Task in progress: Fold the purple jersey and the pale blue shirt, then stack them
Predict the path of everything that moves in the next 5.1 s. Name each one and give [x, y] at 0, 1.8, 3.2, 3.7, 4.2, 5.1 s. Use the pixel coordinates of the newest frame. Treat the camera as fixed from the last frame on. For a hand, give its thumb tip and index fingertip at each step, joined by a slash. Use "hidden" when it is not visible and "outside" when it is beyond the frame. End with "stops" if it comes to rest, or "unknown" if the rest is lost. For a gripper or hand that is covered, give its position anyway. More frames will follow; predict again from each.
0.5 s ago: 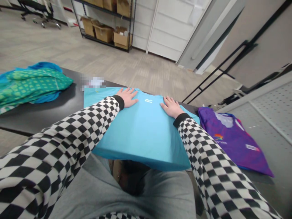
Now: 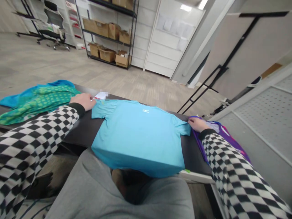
pale blue T-shirt: [141, 135] [130, 138] [142, 140] stops
left hand: [98, 101]/[93, 100] [115, 96]/[111, 87] [105, 101]/[103, 94] [112, 110]/[116, 106] [91, 153]/[95, 154] [114, 167]/[110, 170]

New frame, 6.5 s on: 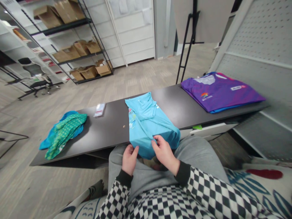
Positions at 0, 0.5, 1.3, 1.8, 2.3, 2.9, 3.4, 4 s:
left hand: [139, 146]/[137, 147] [142, 149]/[140, 149] [165, 152]/[165, 147] [166, 136]/[163, 141] [156, 138]/[156, 144] [153, 149]/[153, 152] [147, 149]/[146, 148] [138, 149]/[132, 146]
right hand: [152, 140]/[152, 140] [155, 139]/[155, 144] [178, 134]/[177, 135] [163, 154]/[161, 159] [163, 123]/[159, 119] [162, 125]/[158, 117] [160, 125]/[158, 119] [166, 143]/[168, 139]

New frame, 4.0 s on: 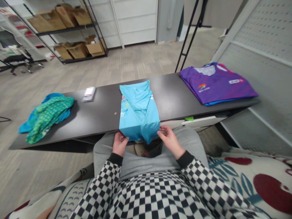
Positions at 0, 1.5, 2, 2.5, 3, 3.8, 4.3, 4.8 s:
pale blue T-shirt: [139, 113] [134, 98] [135, 98] [137, 104] [137, 108] [144, 138] [145, 110] [145, 113]
left hand: [129, 137]/[124, 133] [119, 96]/[118, 97] [123, 111]/[121, 111] [121, 119]/[120, 116] [124, 129]/[128, 129] [123, 110]/[124, 111] [128, 92]/[127, 94] [128, 87]/[127, 88]
right hand: [157, 132]/[160, 128] [155, 85]/[155, 85] [153, 102]/[154, 102] [162, 114]/[162, 117] [161, 123]/[156, 123] [160, 105]/[161, 106] [150, 87]/[153, 84] [155, 80]/[156, 83]

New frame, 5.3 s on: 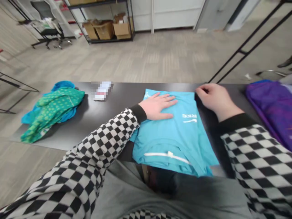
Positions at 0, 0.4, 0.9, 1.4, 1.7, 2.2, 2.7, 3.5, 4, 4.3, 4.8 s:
pale blue T-shirt: [171, 131] [152, 116] [139, 125] [148, 129] [150, 138] [155, 126] [207, 130] [214, 137] [247, 211] hidden hidden
left hand: [173, 117]/[178, 102] [139, 108]/[134, 99] [108, 158]/[110, 141] [115, 185]/[124, 186] [153, 199]/[158, 201] [152, 191]/[158, 190] [152, 196]/[158, 193] [187, 166]/[201, 156] outside unknown
right hand: [198, 90]/[197, 93] [211, 92]/[206, 96] [205, 123]/[196, 121] [184, 154]/[187, 149] [154, 138]/[166, 117] [144, 127]/[145, 114] [201, 142]/[197, 113] [245, 182]/[229, 164] outside unknown

